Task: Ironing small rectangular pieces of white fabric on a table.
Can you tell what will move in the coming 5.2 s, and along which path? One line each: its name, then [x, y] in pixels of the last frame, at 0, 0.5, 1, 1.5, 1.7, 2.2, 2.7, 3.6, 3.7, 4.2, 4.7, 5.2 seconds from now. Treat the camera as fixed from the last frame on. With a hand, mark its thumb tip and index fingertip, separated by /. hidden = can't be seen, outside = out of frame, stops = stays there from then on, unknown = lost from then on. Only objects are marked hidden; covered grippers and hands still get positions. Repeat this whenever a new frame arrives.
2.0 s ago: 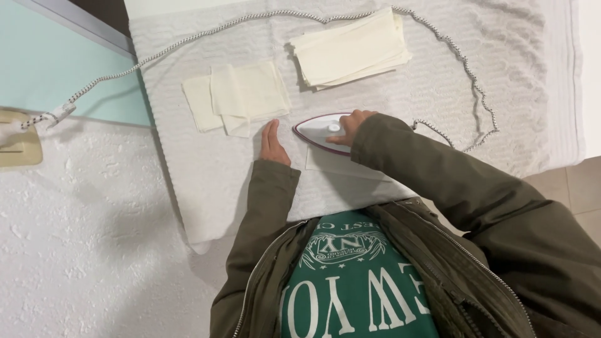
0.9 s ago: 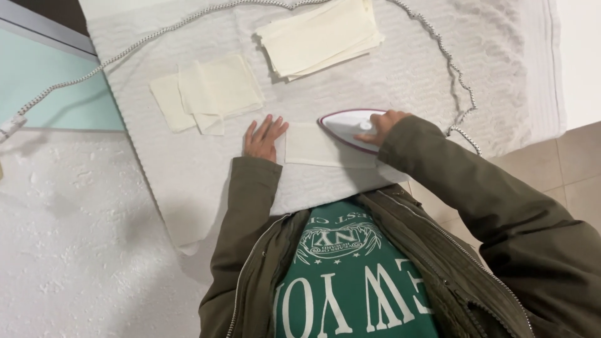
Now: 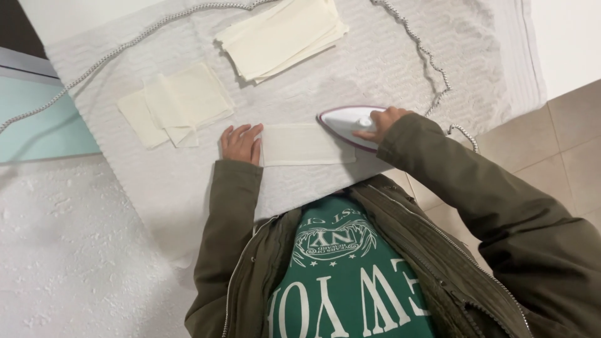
white and magenta iron: [364, 127] [340, 126] [333, 118] [344, 102] [344, 102] [344, 102] [344, 102] [376, 77] [377, 76] [366, 79] [317, 104] [301, 111]
white fabric rectangle: [309, 144] [309, 144] [309, 144] [255, 134] [254, 133] [208, 34] outside stops
white fabric rectangle: [188, 101] [188, 101] [188, 101] [188, 101] [188, 101] [188, 101] [147, 77] [176, 56] [214, 57] [262, 91] [264, 117] [257, 110]
left hand: [257, 141]/[260, 127] [285, 138]/[271, 107] [278, 136]/[261, 105] [250, 126]/[247, 122] [252, 123]/[250, 120] [218, 55]/[204, 37] [153, 90]/[127, 86] [262, 72]/[268, 64] [279, 78]/[286, 71] [258, 131]/[254, 110] [276, 152]/[260, 122] [277, 154]/[254, 124]
right hand: [355, 136]/[380, 125] [347, 138]/[360, 137] [351, 126]/[364, 129] [297, 118]/[289, 104] [286, 136]/[279, 117] [300, 33]/[301, 18] [401, 59]/[422, 37] [406, 86]/[419, 96] [407, 88]/[420, 95] [391, 87]/[403, 91] [332, 100]/[352, 104] [312, 110]/[331, 107]

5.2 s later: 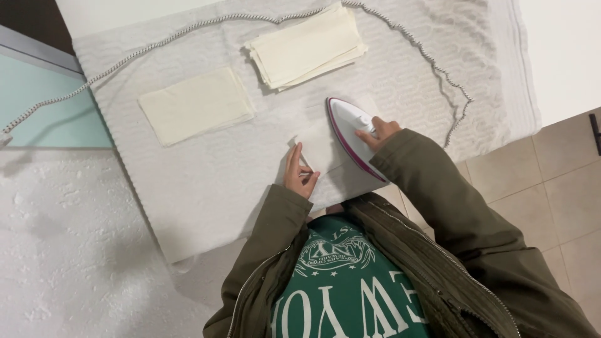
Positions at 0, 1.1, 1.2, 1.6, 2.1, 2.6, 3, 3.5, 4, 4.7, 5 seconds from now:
white and magenta iron: [359, 136] [358, 135] [375, 128] [427, 99] [433, 104] [433, 104] [433, 104] [433, 104] [433, 104] [433, 104] [419, 104]
white fabric rectangle: [331, 146] [331, 146] [331, 146] [331, 146] [344, 135] [334, 149] [320, 156] [320, 158] [325, 157] [311, 162] [311, 162]
left hand: [318, 174]/[299, 144] [279, 163]/[280, 148] [281, 163]/[281, 148] [301, 152]/[290, 135] [304, 144]/[299, 142] [296, 158]/[290, 147] [280, 145]/[278, 141] [267, 153]/[274, 145] [304, 147]/[305, 130] [345, 160]/[340, 131] [345, 159]/[340, 132]
right hand: [357, 134]/[373, 131] [360, 134]/[376, 136] [375, 125]/[391, 128] [422, 93]/[445, 73] [370, 106]/[378, 99] [375, 133]/[379, 120] [353, 131]/[353, 126] [362, 131]/[359, 126] [366, 134]/[356, 129] [375, 138]/[359, 123] [420, 98]/[445, 73]

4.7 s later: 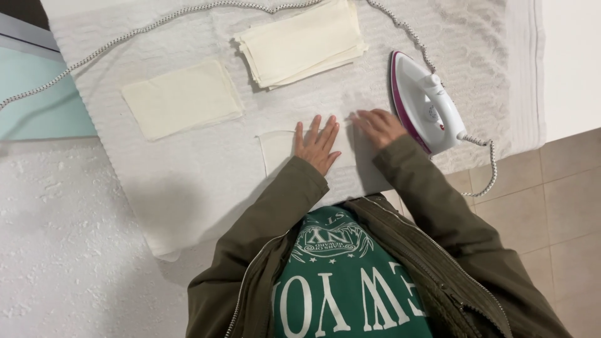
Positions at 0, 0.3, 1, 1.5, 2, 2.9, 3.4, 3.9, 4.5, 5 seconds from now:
white and magenta iron: [425, 101] [418, 99] [384, 125] [364, 122] [354, 122] [330, 126] [306, 128] [293, 125] [295, 125] [322, 129]
left hand: [340, 153]/[337, 123] [340, 152]/[337, 124] [328, 150]/[323, 122] [289, 144]/[298, 129] [270, 146]/[277, 131] [262, 149]/[270, 134] [242, 151]/[239, 127] [239, 153]/[231, 128] [243, 152]/[236, 129] [261, 153]/[268, 131]
right hand: [372, 132]/[356, 116] [420, 92]/[448, 67] [380, 137]/[394, 121] [360, 135]/[372, 115] [348, 135]/[363, 116] [324, 140]/[341, 121] [299, 140]/[315, 123] [288, 140]/[304, 123] [287, 134]/[306, 117] [316, 137]/[332, 121]

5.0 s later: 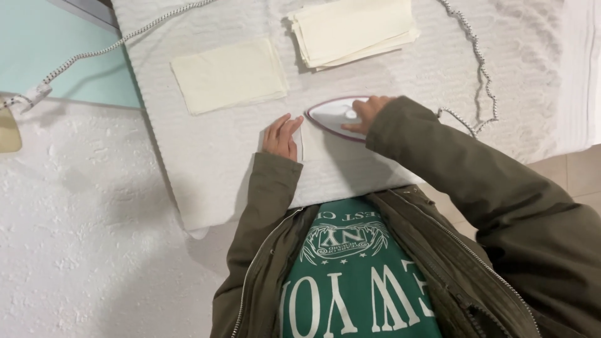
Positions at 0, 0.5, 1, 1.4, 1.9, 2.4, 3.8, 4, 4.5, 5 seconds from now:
white and magenta iron: [350, 118] [389, 117] [400, 116] [402, 113] [352, 116] [346, 116] [460, 111] stops
white fabric rectangle: [345, 144] [345, 144] [345, 144] [345, 144] [345, 144] [345, 144] [382, 134] [407, 132] [343, 135] [339, 153]
left hand: [286, 138]/[296, 117] [285, 138]/[296, 121] [284, 140]/[296, 121] [284, 139]/[295, 124] [280, 137]/[289, 117] [280, 143]/[284, 114] [381, 113]/[379, 109] [379, 119]/[382, 98] [334, 125]/[322, 118] [301, 142]/[303, 134]
right hand: [343, 126]/[361, 111] [378, 123]/[398, 112] [392, 119]/[411, 109] [393, 122]/[412, 105] [346, 131]/[361, 113] [337, 130]/[352, 116] [369, 144]/[382, 118] [402, 140]/[402, 127] [337, 121]/[342, 108] [378, 147]/[378, 142]

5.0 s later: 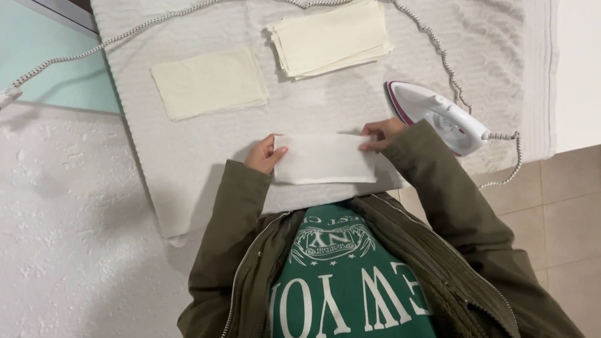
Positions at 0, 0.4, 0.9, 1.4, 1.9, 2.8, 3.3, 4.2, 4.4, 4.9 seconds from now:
white and magenta iron: [437, 116] [437, 116] [437, 116] [437, 116] [437, 116] [416, 119] [397, 128] [369, 124] stops
white fabric rectangle: [324, 158] [324, 152] [327, 148] [330, 145] [318, 144] stops
left hand: [287, 148]/[289, 141] [286, 142]/[282, 133] [282, 138]/[283, 135] [302, 134]/[305, 120] [342, 149]/[345, 124] [345, 148]/[343, 123] [331, 146]/[335, 120] [301, 138]/[315, 124] [289, 141]/[302, 125] [280, 136]/[283, 133]
right hand: [361, 152]/[361, 148] [362, 132]/[364, 125] [369, 129]/[370, 124] [369, 132]/[365, 127] [368, 135]/[358, 125] [411, 120]/[428, 105] [394, 142]/[407, 122] [364, 139]/[379, 121] stops

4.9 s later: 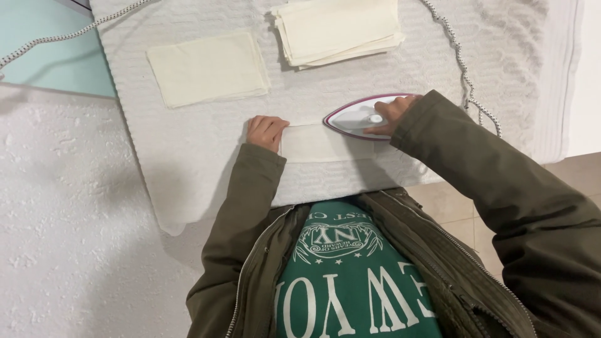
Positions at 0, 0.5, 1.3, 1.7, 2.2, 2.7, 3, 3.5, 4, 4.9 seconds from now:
white and magenta iron: [373, 117] [359, 116] [327, 114] [318, 113] [323, 102] [321, 82] [330, 83] [330, 74] stops
left hand: [282, 127]/[285, 124] [279, 135]/[289, 122] [255, 135]/[257, 115] [250, 134]/[249, 114] [229, 125]/[212, 105] [231, 107]/[212, 89] [233, 97]/[215, 77] [233, 89]/[214, 68] [230, 93]/[210, 73] [231, 92]/[210, 71]
right hand: [365, 132]/[380, 113] [351, 131]/[369, 114] [318, 127]/[335, 109] [309, 126]/[328, 110] [316, 112]/[327, 89] [315, 89]/[330, 70] [319, 89]/[330, 64] [321, 78]/[332, 54] stops

